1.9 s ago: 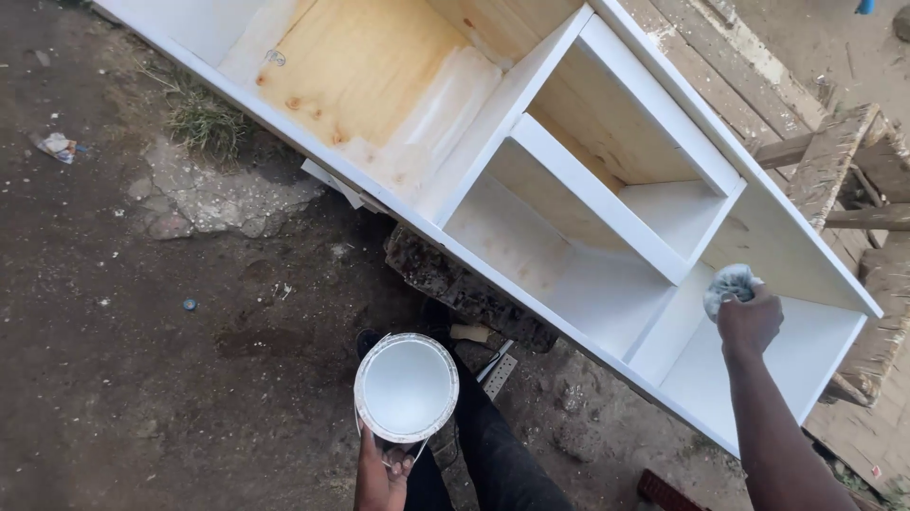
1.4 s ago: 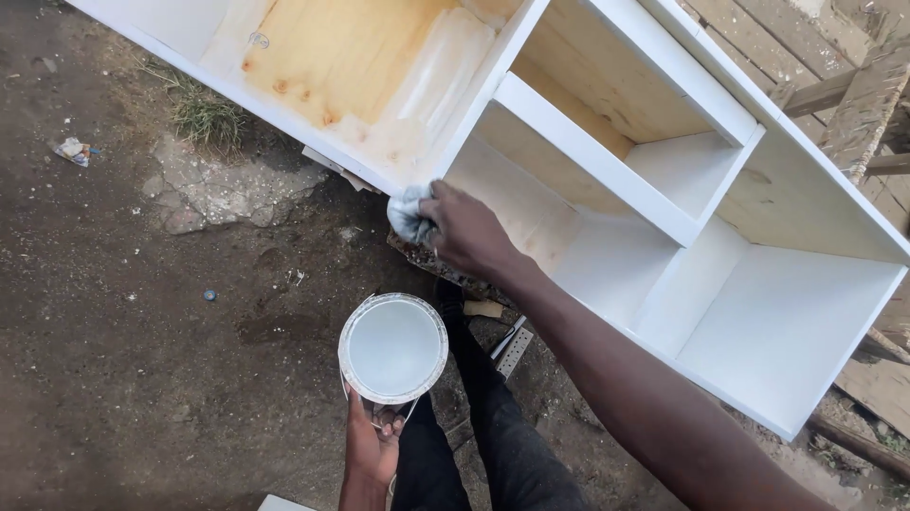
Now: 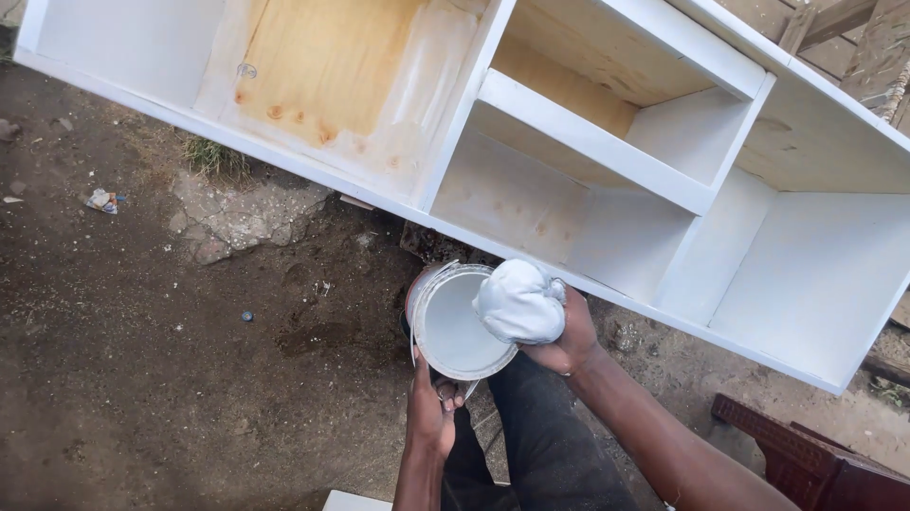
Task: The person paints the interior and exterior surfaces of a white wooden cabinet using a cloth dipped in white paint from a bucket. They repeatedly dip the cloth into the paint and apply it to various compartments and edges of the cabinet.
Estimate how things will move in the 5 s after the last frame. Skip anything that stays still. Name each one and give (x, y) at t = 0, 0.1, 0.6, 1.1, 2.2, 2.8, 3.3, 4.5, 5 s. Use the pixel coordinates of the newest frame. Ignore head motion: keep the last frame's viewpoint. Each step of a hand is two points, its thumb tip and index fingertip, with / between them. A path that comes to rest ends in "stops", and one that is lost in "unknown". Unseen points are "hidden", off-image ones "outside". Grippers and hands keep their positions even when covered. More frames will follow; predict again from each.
open can of white paint: (458, 321) (458, 313) (434, 332) (441, 331) (442, 332) (446, 321) (448, 323) (447, 329) (456, 322)
paint-soaked cloth: (519, 302) (547, 255) (466, 174) (468, 168) (472, 155) (457, 187) (448, 198) (554, 236) (544, 192)
left hand: (416, 348)/(444, 341) (408, 347)/(428, 333) (400, 368)/(410, 362) (412, 369)/(418, 361) (414, 361)/(427, 354) (421, 357)/(439, 348) (421, 355)/(441, 347) (423, 360)/(438, 352) (429, 346)/(445, 341)
right hand: (513, 297)/(495, 279) (546, 256)/(521, 242) (475, 187)/(462, 191) (467, 184)/(457, 161) (480, 169)/(476, 152) (472, 178)/(474, 180) (453, 183)/(451, 183) (559, 242)/(549, 239) (547, 195)/(545, 194)

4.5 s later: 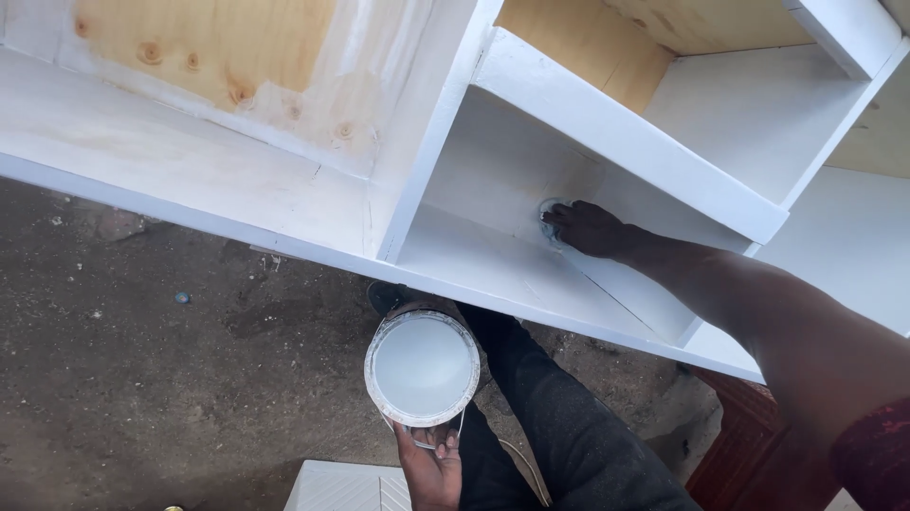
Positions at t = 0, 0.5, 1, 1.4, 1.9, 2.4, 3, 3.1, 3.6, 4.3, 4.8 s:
open can of white paint: (422, 366) (435, 360) (430, 355) (417, 366) (411, 369) (397, 364) (415, 363) (423, 372) (411, 390) (269, 478) outside
paint-soaked cloth: (552, 223) (549, 185) (557, 180) (539, 176) (519, 219) (552, 247) (468, 206) (427, 185) (520, 269) (437, 314) (731, 441)
left hand: (394, 415)/(413, 392) (401, 401)/(421, 381) (401, 400)/(420, 377) (391, 408)/(403, 385) (378, 411)/(397, 387) (373, 412)/(392, 390) (391, 406)/(408, 387) (396, 407)/(412, 390) (381, 451)/(397, 421) outside/(282, 496) outside
right hand: (557, 232)/(544, 225) (554, 192)/(549, 185) (570, 202)/(562, 185) (552, 194)/(544, 181) (525, 203)/(525, 201) (552, 236)/(551, 242) (473, 204)/(459, 203) (455, 193)/(423, 181) (539, 271)/(514, 266) (464, 355)/(457, 300) (718, 451)/(737, 429)

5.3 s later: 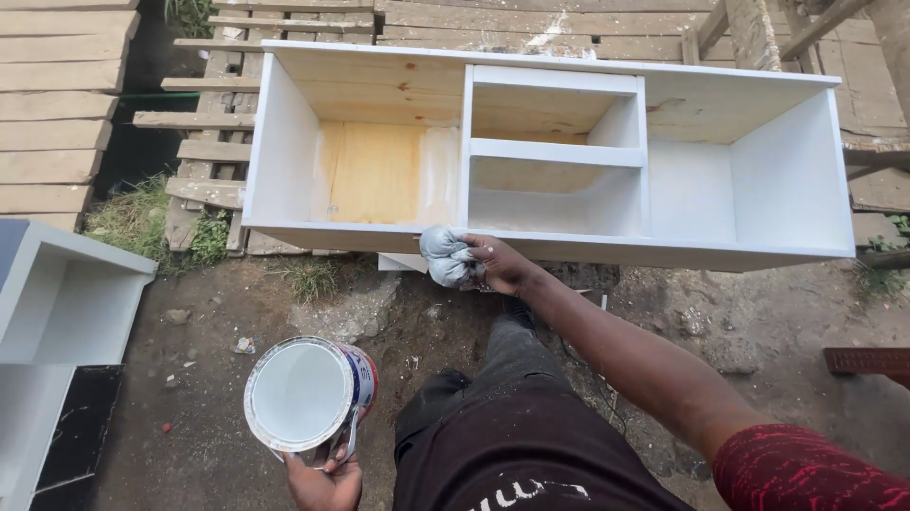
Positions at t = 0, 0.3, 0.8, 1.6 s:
open can of white paint: (309, 393) (325, 355) (414, 209) (447, 120)
paint-soaked cloth: (448, 255) (466, 231) (486, 192) (429, 134)
left hand: (285, 430)/(313, 406) (296, 403)/(326, 382) (371, 238)/(396, 238) (407, 132)/(430, 141)
right hand: (463, 252)/(447, 241) (499, 237)/(461, 214) (504, 210)/(481, 172) (442, 144)/(437, 144)

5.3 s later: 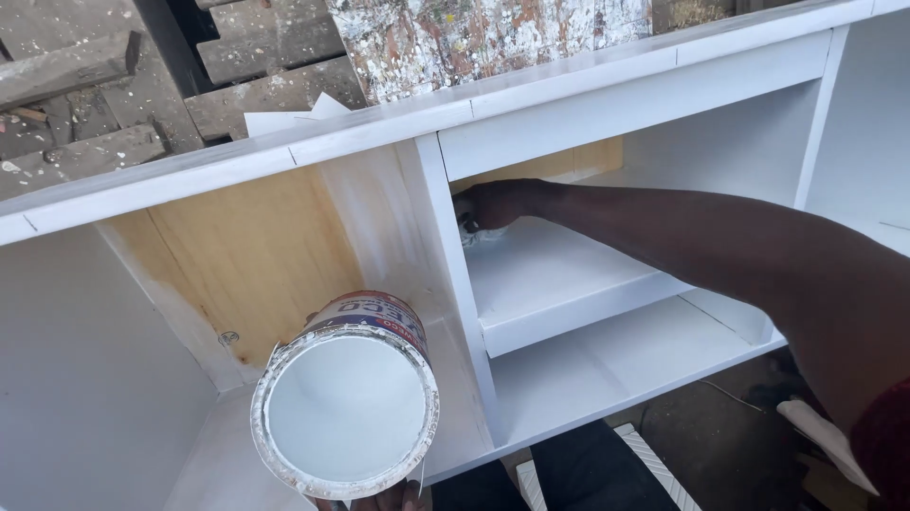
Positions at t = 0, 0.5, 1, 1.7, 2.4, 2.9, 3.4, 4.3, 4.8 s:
open can of white paint: hidden hidden (333, 402) (329, 398) (282, 413) (285, 435) (272, 427) (283, 387) (318, 349)
paint-soaked cloth: (475, 227) (464, 199) (651, 206) (574, 328) (456, 348) (468, 330) (442, 188) (432, 176) (364, 368)
right hand: (470, 235)/(453, 236) (476, 208)/(448, 198) (659, 207)/(649, 211) (576, 360)/(568, 324) (497, 370)/(475, 359) (484, 327)/(491, 326) (492, 219)/(463, 216) (448, 235)/(442, 213) (375, 416)/(366, 344)

